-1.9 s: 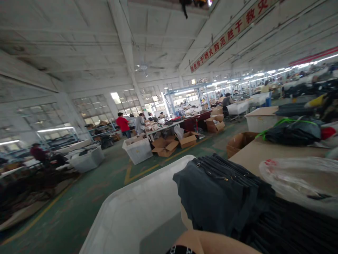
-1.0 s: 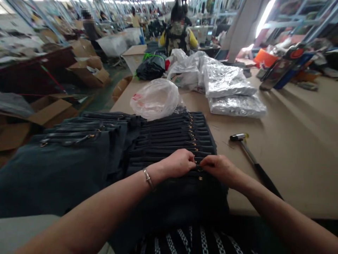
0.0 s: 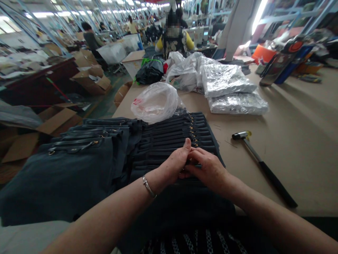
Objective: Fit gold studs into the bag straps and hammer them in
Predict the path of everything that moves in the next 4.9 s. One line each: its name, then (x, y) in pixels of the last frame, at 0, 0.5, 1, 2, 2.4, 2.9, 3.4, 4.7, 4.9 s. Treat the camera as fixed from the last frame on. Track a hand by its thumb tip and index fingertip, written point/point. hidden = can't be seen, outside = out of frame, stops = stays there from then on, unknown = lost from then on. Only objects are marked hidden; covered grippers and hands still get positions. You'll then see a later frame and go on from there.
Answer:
black zipper pull strap with gold fitting: (189, 163) (189, 164) (207, 159) (204, 178) (206, 176) (206, 175) (205, 175) hidden hidden
left hand: (192, 138)/(199, 156) (183, 135)/(195, 151) (212, 158)/(203, 169) (200, 179)/(200, 185) (200, 176)/(201, 183) (202, 176)/(202, 183) (199, 177)/(199, 183) unknown
right hand: (187, 166)/(184, 158) (184, 165)/(187, 162) (205, 160)/(201, 155) (207, 180)/(205, 183) (211, 181)/(206, 182) (210, 180)/(202, 181) (212, 178)/(205, 179) unknown

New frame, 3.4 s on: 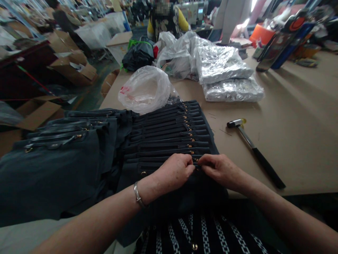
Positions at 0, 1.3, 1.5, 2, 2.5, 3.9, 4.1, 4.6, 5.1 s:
black-handled mallet with yellow tip: (253, 147) (253, 147) (253, 147) (251, 141) (249, 137) (211, 115) (206, 121) (217, 123) (210, 137)
black zipper pull strap with gold fitting: (196, 165) hidden hidden (181, 170) stops

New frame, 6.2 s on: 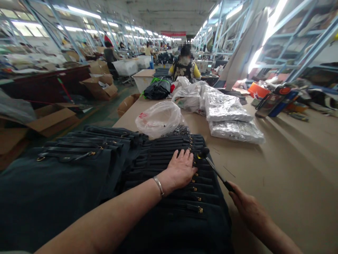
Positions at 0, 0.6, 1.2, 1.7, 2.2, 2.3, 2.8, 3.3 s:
black-handled mallet with yellow tip: (220, 177) (214, 170) (221, 182) (224, 190) (232, 190) (229, 188) (227, 200) (229, 207)
left hand: (196, 165)/(192, 152) (190, 171)/(188, 157) (190, 171)/(188, 158) (189, 170)/(188, 157) (189, 165)/(187, 152) (190, 164)/(187, 150) (195, 198)/(190, 177) (194, 198)/(190, 177)
right hand: (232, 192)/(226, 184) (225, 184)/(219, 177) (233, 200)/(226, 187) (237, 211)/(231, 199) (244, 211)/(237, 197) (244, 213)/(236, 197) (239, 223)/(231, 204) (243, 230)/(233, 210)

